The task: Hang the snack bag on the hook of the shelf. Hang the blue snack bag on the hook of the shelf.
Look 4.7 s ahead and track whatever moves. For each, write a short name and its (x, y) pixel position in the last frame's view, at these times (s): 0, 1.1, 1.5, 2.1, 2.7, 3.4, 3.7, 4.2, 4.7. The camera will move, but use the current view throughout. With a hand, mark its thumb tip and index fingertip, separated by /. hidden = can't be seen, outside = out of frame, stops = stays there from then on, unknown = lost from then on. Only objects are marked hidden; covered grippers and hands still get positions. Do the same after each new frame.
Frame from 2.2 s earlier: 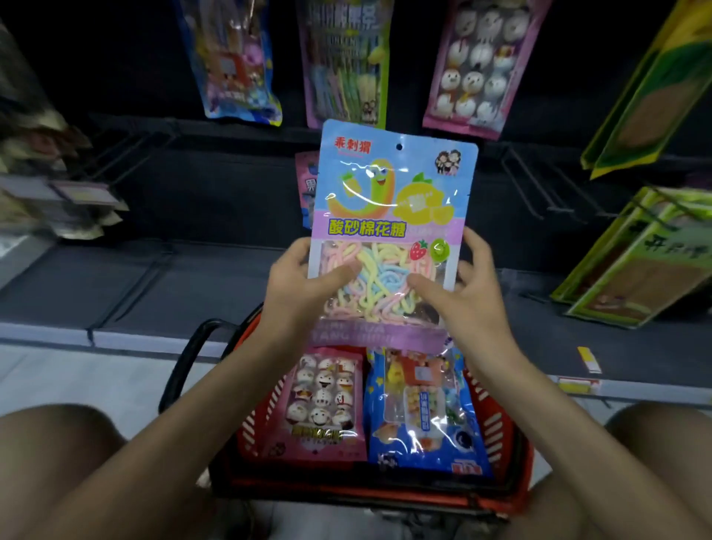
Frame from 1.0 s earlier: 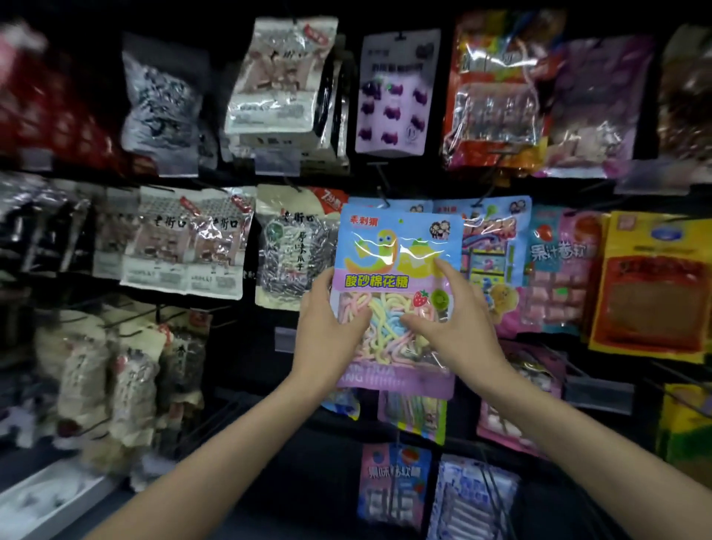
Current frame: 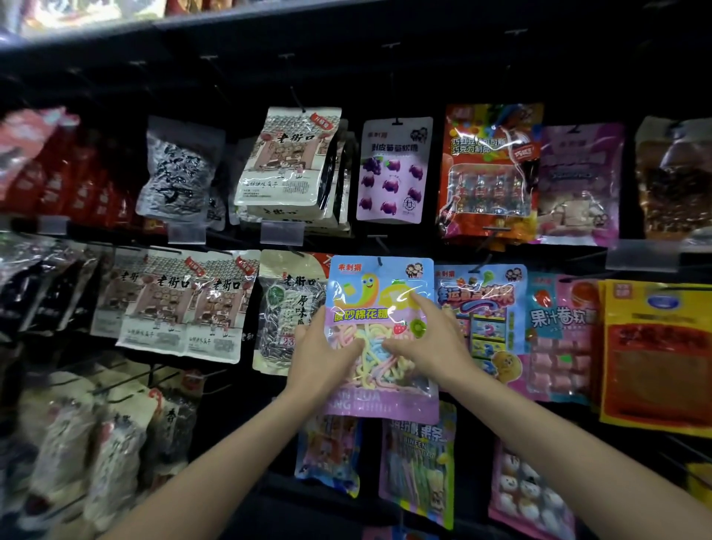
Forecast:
pastel marshmallow snack bag: (380, 336) (384, 320) (386, 322) (386, 322) (386, 321) (383, 323) (383, 322) (377, 337) (377, 337)
left hand: (360, 340)/(335, 303) (380, 332)/(349, 301) (387, 335)/(350, 302) (388, 334)/(344, 312) (383, 333)/(342, 316) (379, 370)/(376, 324) (385, 377)/(379, 335) outside/(395, 474) outside
right hand: (385, 339)/(413, 286) (394, 341)/(413, 296) (393, 334)/(414, 296) (397, 334)/(431, 312) (409, 357)/(406, 323) (412, 364)/(396, 321) (405, 362)/(401, 323) outside/(448, 454) outside

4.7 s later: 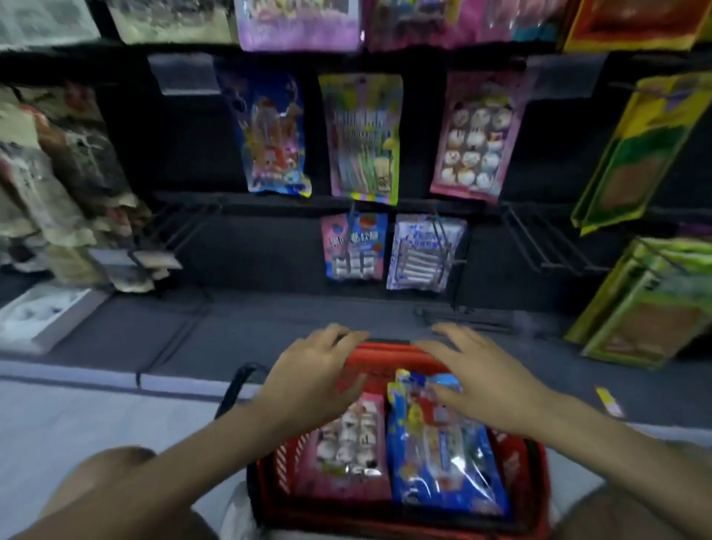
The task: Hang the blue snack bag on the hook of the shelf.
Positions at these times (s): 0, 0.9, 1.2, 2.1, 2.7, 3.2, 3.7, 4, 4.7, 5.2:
blue candy machine snack bag: (443, 445) (443, 445) (443, 445) (429, 435) (398, 381) (382, 359) (378, 350) (386, 345) (390, 360) (369, 337)
left hand: (364, 380)/(365, 341) (346, 410)/(340, 389) (284, 395)/(297, 347) (295, 393)/(281, 349) (358, 349)/(364, 369) (364, 349)/(363, 352) (388, 368)/(394, 370) (386, 362)/(389, 389) (371, 329)/(367, 319) (347, 316)/(348, 313)
right hand: (425, 381)/(418, 343) (455, 444)/(470, 397) (450, 423)/(473, 387) (417, 404)/(456, 391) (419, 354)/(414, 358) (424, 337)/(412, 354) (387, 350)/(385, 346) (401, 354)/(397, 348) (409, 336)/(412, 312) (386, 323)/(389, 312)

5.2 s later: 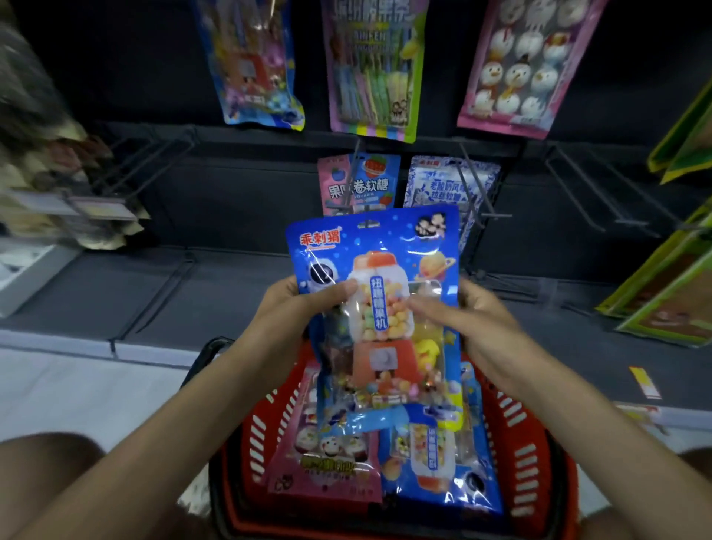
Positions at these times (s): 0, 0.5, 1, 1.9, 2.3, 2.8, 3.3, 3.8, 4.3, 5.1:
blue candy machine snack bag: (380, 317) (333, 267) (290, 200) (248, 145) (234, 127) (214, 79) (217, 88) (232, 70) (244, 55) (266, 45)
left hand: (353, 291)/(354, 286) (273, 233)/(255, 228) (182, 138)/(164, 119) outside outside outside outside (120, 22)/outside (209, 75)/(136, 30) (254, 71)/(208, 30)
right hand: (408, 304)/(409, 286) (343, 289)/(353, 278) (292, 215)/(301, 190) (243, 135)/(248, 114) (230, 118)/(228, 96) (199, 64)/(207, 36) (207, 62)/(214, 44) (228, 59)/(244, 51) (242, 35)/(280, 24) (276, 62)/(283, 31)

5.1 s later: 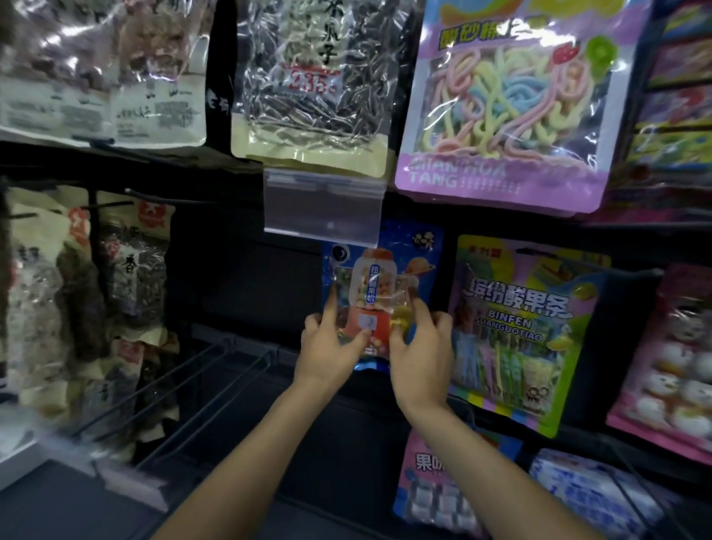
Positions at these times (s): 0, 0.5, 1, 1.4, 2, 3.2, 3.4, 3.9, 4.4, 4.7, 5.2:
blue candy machine snack bag: (378, 292) (380, 298) (378, 299) (380, 298) outside stops
left hand: (372, 325)/(334, 280) (355, 347)/(340, 299) (354, 362)/(364, 305) (364, 373)/(361, 307) (378, 408)/(366, 330) unknown
right hand: (398, 321)/(412, 295) (410, 352)/(406, 308) (409, 380)/(387, 315) (406, 387)/(390, 324) (405, 409)/(410, 336) unknown

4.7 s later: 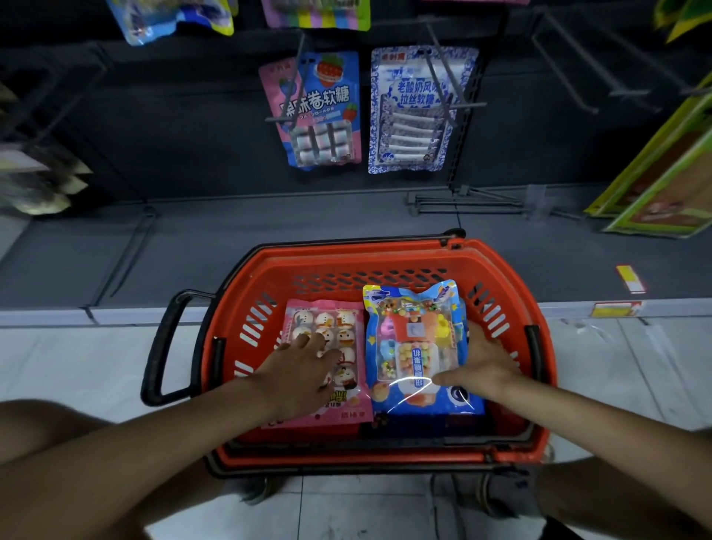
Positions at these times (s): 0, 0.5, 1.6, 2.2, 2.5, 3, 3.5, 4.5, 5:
blue candy machine snack bag: (418, 352) (420, 356) (445, 318) (392, 261) (355, 246) (294, 185) (209, 66) outside outside
left hand: (336, 381)/(341, 345) (346, 378)/(351, 339) (426, 383)/(378, 245) (377, 243)/(344, 226) (342, 263)/(343, 250) (265, 198)/(256, 182) (47, 28)/outside outside outside
right hand: (430, 381)/(458, 326) (422, 358)/(433, 344) (464, 271)/(448, 299) (408, 318)/(405, 285) (402, 287)/(396, 255) (320, 212)/(326, 190) (229, 93)/(247, 66) outside outside

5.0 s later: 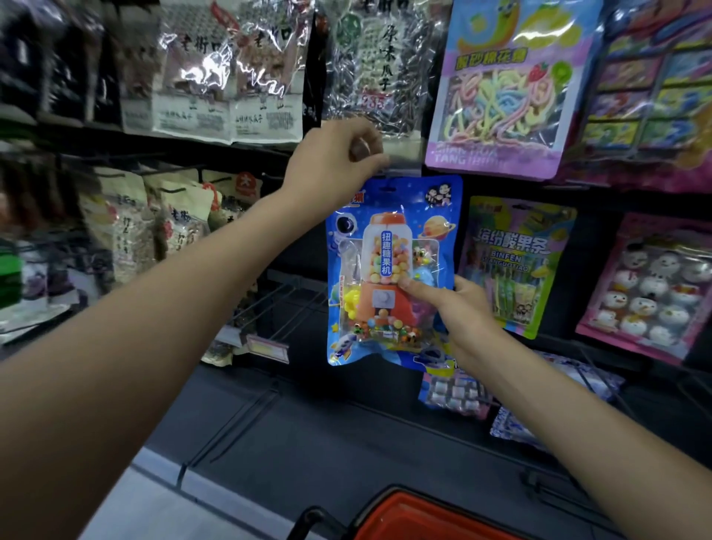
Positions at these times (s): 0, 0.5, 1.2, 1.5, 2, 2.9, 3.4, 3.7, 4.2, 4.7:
blue candy machine snack bag: (392, 273) (393, 280) (396, 275) (397, 277) (394, 261) (406, 248) (409, 243) stops
clear plastic price tag holder: (395, 154) (396, 158) (391, 176) (391, 184) stops
left hand: (388, 154)/(376, 157) (386, 155)/(376, 156) (376, 177)/(367, 176) (369, 202)/(371, 178) (383, 277)/(346, 237) (399, 256)/(369, 228) (405, 253)/(378, 233) (395, 243)/(363, 238) (396, 239)/(381, 241) (388, 272)/(383, 246)
right hand: (401, 279)/(411, 276) (405, 285)/(412, 284) (401, 281)/(409, 279) (397, 278)/(411, 275) (413, 274)/(432, 264) (420, 267)/(436, 238) (423, 263)/(441, 234) (425, 266)/(464, 247) (424, 262)/(456, 242) (427, 307)/(419, 270)

